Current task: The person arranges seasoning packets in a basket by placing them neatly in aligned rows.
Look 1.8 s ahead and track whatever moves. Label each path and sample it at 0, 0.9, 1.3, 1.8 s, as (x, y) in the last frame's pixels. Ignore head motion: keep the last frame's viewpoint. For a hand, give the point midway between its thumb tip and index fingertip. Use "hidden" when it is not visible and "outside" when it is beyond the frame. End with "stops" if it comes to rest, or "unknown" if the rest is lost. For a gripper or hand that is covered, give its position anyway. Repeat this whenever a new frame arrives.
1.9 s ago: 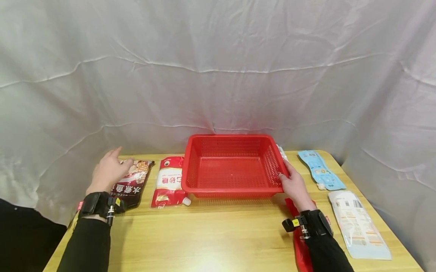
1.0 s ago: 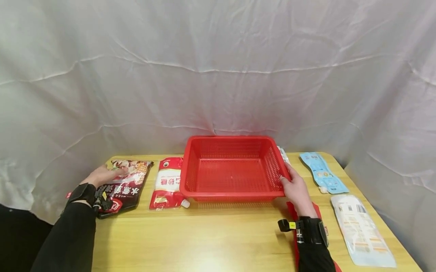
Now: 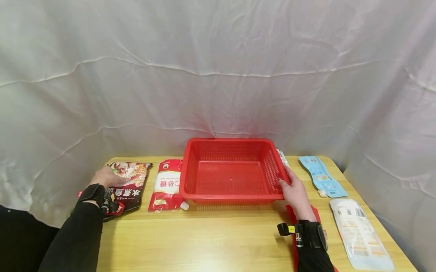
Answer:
dark brown fish seasoning packet: (126, 187) (125, 185) (124, 177) (141, 162)
left hand: (120, 178) (108, 166) (105, 157) (121, 145)

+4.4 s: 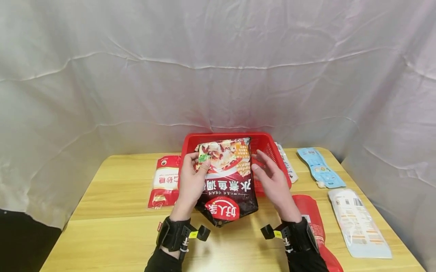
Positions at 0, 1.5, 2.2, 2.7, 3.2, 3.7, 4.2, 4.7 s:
dark brown fish seasoning packet: (225, 179) (231, 182) (225, 199) (224, 202) (223, 199) (218, 178) (210, 161) (220, 160)
left hand: (206, 156) (197, 157) (208, 171) (213, 176) (208, 172) (193, 158) (179, 150) (189, 152)
right hand: (255, 157) (245, 168) (233, 184) (230, 186) (233, 183) (246, 169) (243, 167) (236, 169)

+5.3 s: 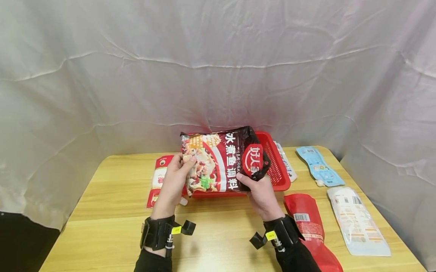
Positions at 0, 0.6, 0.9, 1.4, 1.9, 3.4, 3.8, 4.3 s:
dark brown fish seasoning packet: (223, 162) (230, 165) (229, 174) (228, 183) (227, 180) (229, 169) (243, 149) (265, 137)
left hand: (195, 155) (189, 153) (198, 158) (214, 172) (208, 168) (208, 165) (190, 156) (180, 163)
right hand: (242, 168) (250, 165) (249, 170) (246, 178) (245, 178) (244, 172) (258, 157) (275, 145)

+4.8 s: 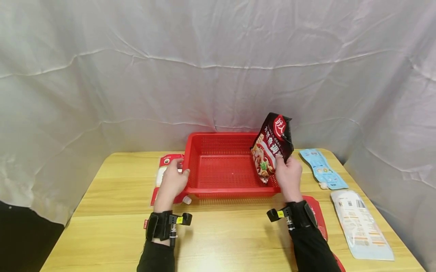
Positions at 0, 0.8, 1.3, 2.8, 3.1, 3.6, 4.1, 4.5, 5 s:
dark brown fish seasoning packet: (272, 147) (269, 154) (272, 155) (277, 156) stops
left hand: (187, 165) (188, 165) (188, 165) (183, 161) (167, 160) (159, 174) (160, 180) (162, 180) (158, 174)
right hand: (279, 159) (277, 164) (286, 154) (288, 172) stops

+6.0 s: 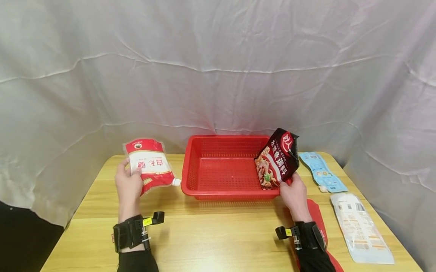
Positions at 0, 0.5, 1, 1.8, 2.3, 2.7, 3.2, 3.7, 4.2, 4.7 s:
red and white spouted sugar pouch: (149, 165) (164, 159) (182, 158) (214, 166) (229, 173) (234, 176) (234, 180) (235, 195) (232, 210) (229, 208)
left hand: (135, 163) (148, 156) (167, 153) (202, 157) (219, 162) (224, 166) (218, 171) (206, 164) (217, 177) (218, 174)

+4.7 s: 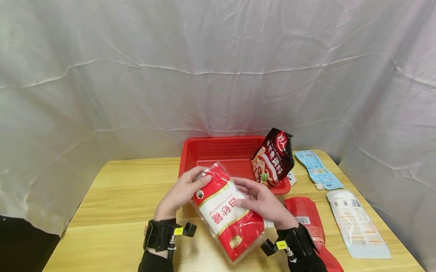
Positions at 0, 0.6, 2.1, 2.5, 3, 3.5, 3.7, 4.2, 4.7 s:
red and white spouted sugar pouch: (225, 210) (222, 198) (222, 165) (224, 167) (224, 174) (224, 183) (225, 186) (226, 187) (232, 184)
left hand: (214, 176) (202, 167) (193, 158) (194, 160) (195, 164) (206, 178) (210, 183) (215, 185) (223, 183)
right hand: (234, 189) (254, 169) (241, 175) (245, 173) (245, 175) (246, 179) (246, 181) (246, 178) (251, 173)

